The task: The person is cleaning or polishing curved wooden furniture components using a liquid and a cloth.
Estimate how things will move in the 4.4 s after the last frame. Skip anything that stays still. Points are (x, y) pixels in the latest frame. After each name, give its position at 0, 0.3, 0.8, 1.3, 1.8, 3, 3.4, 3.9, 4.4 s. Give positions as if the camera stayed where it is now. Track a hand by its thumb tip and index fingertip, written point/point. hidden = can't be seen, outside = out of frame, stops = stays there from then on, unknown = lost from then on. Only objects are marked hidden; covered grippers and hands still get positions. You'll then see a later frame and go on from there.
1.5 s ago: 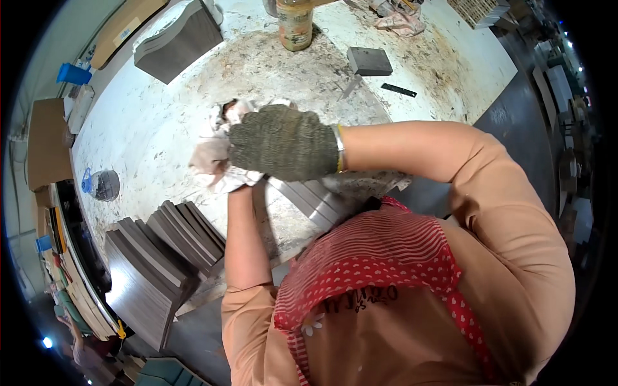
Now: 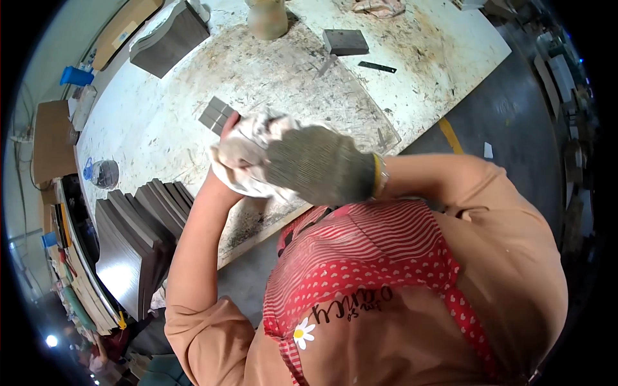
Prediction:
bunch of curved gray wooden panels: (253, 145) (249, 148) (256, 147) (254, 141) (255, 142) (257, 156) (254, 151) (266, 165) (261, 160)
stained white cloth: (256, 154) (249, 159) (313, 163) (264, 161) (256, 158) (305, 134) (256, 104) (237, 164) (331, 131)
left hand: (274, 174)/(274, 140) (276, 159)/(274, 129) (277, 170)/(277, 136) (285, 156)/(286, 133) (284, 159)/(280, 126) (258, 180)/(241, 116) (181, 128)/(197, 115) (187, 133)/(218, 127) (199, 136)/(199, 120)
right hand: (295, 175)/(279, 161) (280, 185)/(263, 168) (329, 183)/(324, 158) (292, 190)/(274, 175) (302, 170)/(293, 160) (314, 126)/(315, 103) (252, 124)/(251, 101) (260, 167)/(247, 168) (330, 122)/(330, 119)

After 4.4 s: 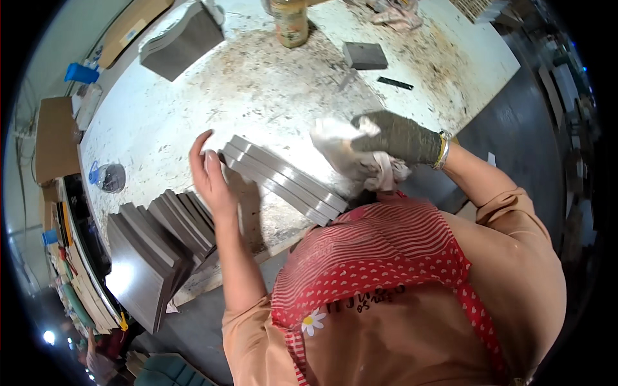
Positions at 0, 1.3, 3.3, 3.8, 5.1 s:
bunch of curved gray wooden panels: (282, 179) (279, 167) (274, 163) (272, 165) (269, 167)
stained white cloth: (352, 152) (374, 142) (339, 105) (298, 140) (327, 139)
left hand: (218, 154)/(217, 135) (306, 182)/(283, 156) (288, 180)/(276, 143) (290, 178)/(276, 147) (260, 187)/(254, 151)
right hand: (353, 145)/(351, 139) (361, 132)/(356, 112) (332, 149)/(317, 122) (331, 158)/(331, 147) (331, 164)/(320, 124)

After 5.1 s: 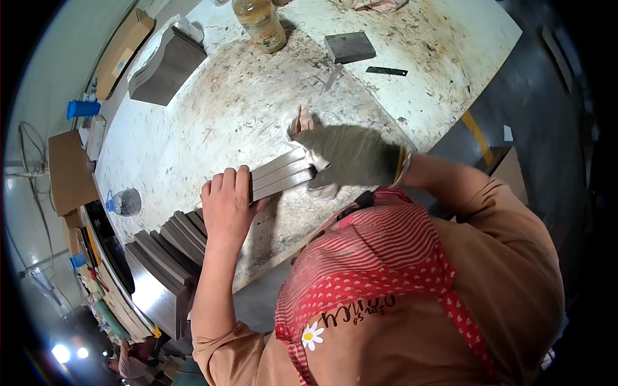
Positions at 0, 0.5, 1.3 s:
stained white cloth: (311, 150) (280, 151) (344, 125)
right hand: (318, 175)/(302, 135) (299, 177)/(289, 177) (338, 162)/(324, 110)

